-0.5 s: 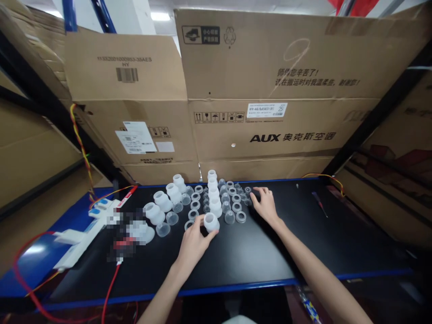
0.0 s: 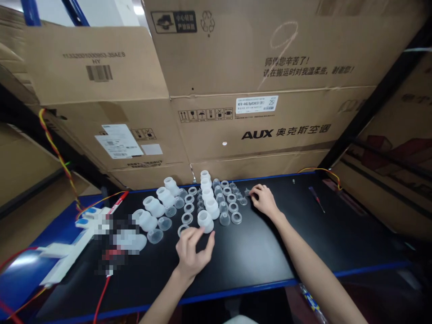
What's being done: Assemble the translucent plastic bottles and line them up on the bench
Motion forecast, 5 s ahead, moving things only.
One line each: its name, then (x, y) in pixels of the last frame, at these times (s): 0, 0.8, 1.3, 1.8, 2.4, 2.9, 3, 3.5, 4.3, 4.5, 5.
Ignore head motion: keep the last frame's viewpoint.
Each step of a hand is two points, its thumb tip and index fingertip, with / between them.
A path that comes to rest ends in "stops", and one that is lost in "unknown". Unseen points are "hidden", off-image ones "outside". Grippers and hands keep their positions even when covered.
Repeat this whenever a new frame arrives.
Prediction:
translucent white bottle body: (205, 221) (205, 221) (205, 221) (205, 221) (205, 221) (205, 221) (205, 221) (204, 222) (218, 222) (221, 234) (222, 242)
translucent screw ring: (236, 218) (236, 218) (243, 228) (236, 225) (238, 233) (237, 228) (238, 225) (228, 222) (231, 215) (234, 223) (233, 224)
clear silicone nipple: (248, 193) (249, 193) (257, 188) (244, 224) (239, 232) (239, 228) (239, 225) (230, 221) (238, 213) (240, 220) (239, 220)
left hand: (209, 234)/(205, 228) (243, 239)/(246, 227) (242, 234)/(244, 233) (233, 233)/(231, 218) (238, 237)/(237, 223) (244, 240)/(235, 221) (242, 237)/(232, 220) (221, 231)/(213, 210) (224, 227)/(225, 209) (230, 239)/(230, 220) (225, 230)/(236, 235)
right hand: (253, 195)/(249, 196) (252, 189)/(251, 190) (255, 184)/(253, 183) (238, 225)/(242, 221) (232, 236)/(229, 226) (229, 232)/(226, 223) (231, 228)/(226, 219) (232, 231)/(222, 215) (234, 223)/(230, 208) (238, 233)/(229, 218) (236, 229)/(229, 218)

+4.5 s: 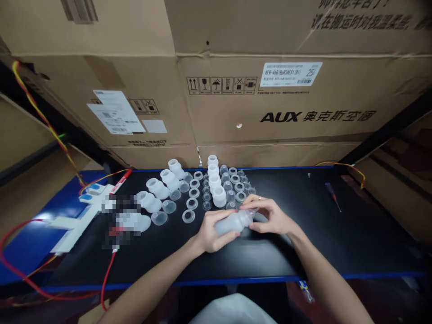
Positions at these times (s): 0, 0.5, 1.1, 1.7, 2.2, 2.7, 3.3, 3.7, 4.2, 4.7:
translucent screw ring: (245, 218) (244, 218) (244, 217) (242, 212) (241, 214) (242, 218) (238, 209) (239, 212) (239, 213) (241, 209)
clear silicone nipple: (252, 215) (250, 215) (250, 213) (248, 208) (249, 208) (248, 214) (244, 205) (246, 208) (245, 209) (247, 205)
left hand: (239, 234)/(240, 213) (233, 222)/(244, 227) (236, 224)/(243, 223) (234, 217)/(241, 219) (232, 216)/(241, 222) (231, 223)/(240, 227) (235, 220)/(237, 212) (230, 218)/(239, 222) (237, 227)/(238, 218) (238, 227)/(232, 207)
right hand: (249, 229)/(239, 211) (246, 224)/(239, 211) (240, 217)/(244, 214) (244, 206)/(246, 209) (246, 223)/(240, 203) (249, 224)/(237, 201) (239, 215)/(236, 202) (245, 220)/(238, 206) (241, 221)/(236, 206) (240, 215)/(238, 202)

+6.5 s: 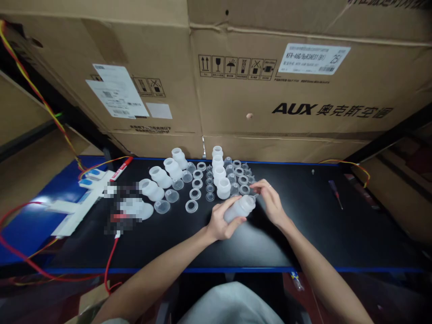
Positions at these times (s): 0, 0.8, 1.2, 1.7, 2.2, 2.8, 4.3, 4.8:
translucent white bottle body: (236, 212) (236, 210) (237, 212) (243, 223) (270, 197) (300, 174) (304, 173) (304, 173)
translucent screw ring: (247, 204) (250, 201) (250, 202) (251, 207) (285, 186) (309, 167) (312, 167) (312, 167)
clear silicone nipple: (252, 200) (256, 195) (256, 197) (255, 199) (295, 181) (313, 163) (318, 163) (318, 163)
clear dome cap: (234, 195) (271, 185) (257, 198) (254, 199) (294, 181) (313, 164) (317, 163) (317, 163)
translucent screw ring: (244, 190) (244, 190) (244, 190) (244, 190) (244, 190) (244, 190) (250, 201) (251, 202)
clear silicone nipple: (257, 185) (257, 185) (257, 185) (257, 185) (257, 185) (257, 185) (264, 186) (258, 199)
left hand: (246, 219)/(243, 199) (244, 215)/(241, 198) (245, 217)/(243, 200) (243, 214)/(250, 210) (253, 224)/(247, 195) (236, 205)/(239, 201) (249, 207)/(251, 204) (248, 211)/(247, 194)
right hand: (262, 193)/(250, 190) (276, 185)/(274, 181) (259, 201)/(257, 193) (252, 212)/(251, 190) (282, 188)/(287, 168) (298, 169)/(318, 160) (262, 188)/(263, 176) (257, 206)/(250, 188)

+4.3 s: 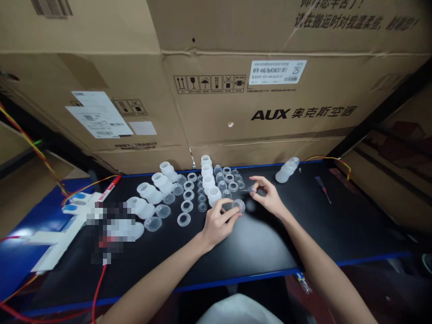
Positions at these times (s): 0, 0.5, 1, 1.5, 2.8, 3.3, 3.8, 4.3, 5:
translucent white bottle body: (215, 196) (215, 196) (215, 196) (215, 196) (213, 197) (217, 199) (229, 211) (222, 208) (222, 210)
translucent screw ring: (238, 206) (239, 207) (239, 209) (236, 213) (214, 194) (216, 192) (230, 205) (235, 199) (236, 202)
clear silicone nipple: (250, 190) (246, 204) (243, 208) (239, 212) (214, 192) (216, 190) (231, 202) (242, 196) (243, 198)
clear dome cap: (227, 193) (227, 193) (227, 193) (227, 193) (240, 193) (238, 196) hidden hidden hidden
left hand: (238, 213)/(239, 209) (238, 217)/(234, 200) (239, 216)/(237, 202) (233, 216)/(236, 206) (215, 201)/(209, 191) (219, 197)/(215, 187) (233, 217)/(228, 196) (230, 211)/(227, 197) (230, 212)/(229, 199)
right hand: (250, 192)/(249, 180) (245, 210)/(238, 193) (249, 212)/(234, 192) (249, 227)/(230, 191) (241, 195)/(242, 190) (240, 197)/(240, 192) (235, 212)/(231, 197) (242, 203)/(236, 193) (241, 207)/(237, 184)

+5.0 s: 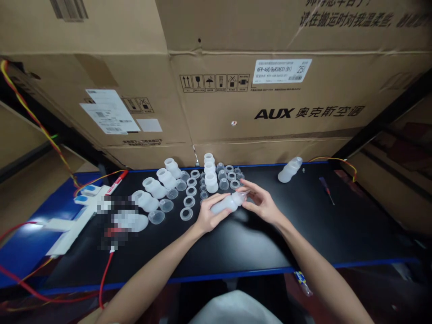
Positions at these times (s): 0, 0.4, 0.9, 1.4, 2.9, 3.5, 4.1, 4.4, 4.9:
translucent white bottle body: (223, 207) (230, 214) (229, 211) (228, 211) (225, 205) (245, 202) (238, 201) (243, 194) (267, 175)
translucent screw ring: (237, 199) (243, 207) (242, 205) (242, 206) (238, 197) (250, 191) (246, 190) (249, 184) (272, 168)
clear silicone nipple: (244, 195) (247, 205) (247, 203) (249, 205) (243, 193) (254, 183) (252, 183) (254, 177) (275, 164)
clear dome cap: hidden (241, 192) (241, 192) (241, 192) (243, 193) (254, 184) (252, 184) (254, 178) (274, 165)
left hand: (231, 209)/(231, 196) (236, 220)/(237, 202) (235, 214)/(238, 205) (236, 218)/(237, 200) (234, 210)/(232, 199) (241, 217)/(237, 203) (240, 211)/(236, 198) (240, 208)/(235, 194) (214, 188)/(212, 176)
right hand: (242, 204)/(239, 181) (238, 197)/(252, 209) (241, 193)/(248, 210) (238, 206)/(251, 210) (245, 198)/(243, 190) (254, 185)/(252, 176) (249, 187)/(251, 175) (243, 193)/(260, 170) (265, 175)/(281, 164)

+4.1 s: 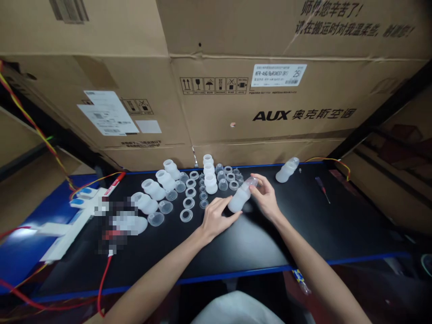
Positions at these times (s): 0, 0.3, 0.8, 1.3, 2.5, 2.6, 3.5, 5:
translucent white bottle body: (238, 201) (243, 194) (266, 175) (272, 173) stops
translucent screw ring: (246, 190) (249, 184) (270, 169) (278, 166) stops
clear silicone nipple: (252, 183) (254, 177) (273, 164) (281, 161) stops
clear dome cap: (251, 184) (253, 178) (273, 165) (280, 162) stops
translucent screw ring: (234, 185) (234, 185) (234, 185) (234, 185) (231, 209) (231, 207) (227, 196) (234, 209)
clear silicone nipple: (242, 183) (242, 183) (242, 183) (242, 183) (235, 191) (234, 193) (233, 195) (236, 207)
left hand: (240, 211)/(236, 198) (240, 208)/(235, 194) (214, 189)/(212, 177) (212, 188)/(208, 176) (230, 205)/(233, 203) (230, 205)/(232, 202) (231, 202)/(223, 194) (235, 210)/(236, 199)
right hand: (249, 187)/(250, 175) (243, 193)/(259, 171) (263, 175)/(279, 165) (240, 191)/(239, 181) (239, 195)/(236, 185) (238, 198)/(234, 188) (235, 197)/(231, 202) (232, 207)/(231, 212)

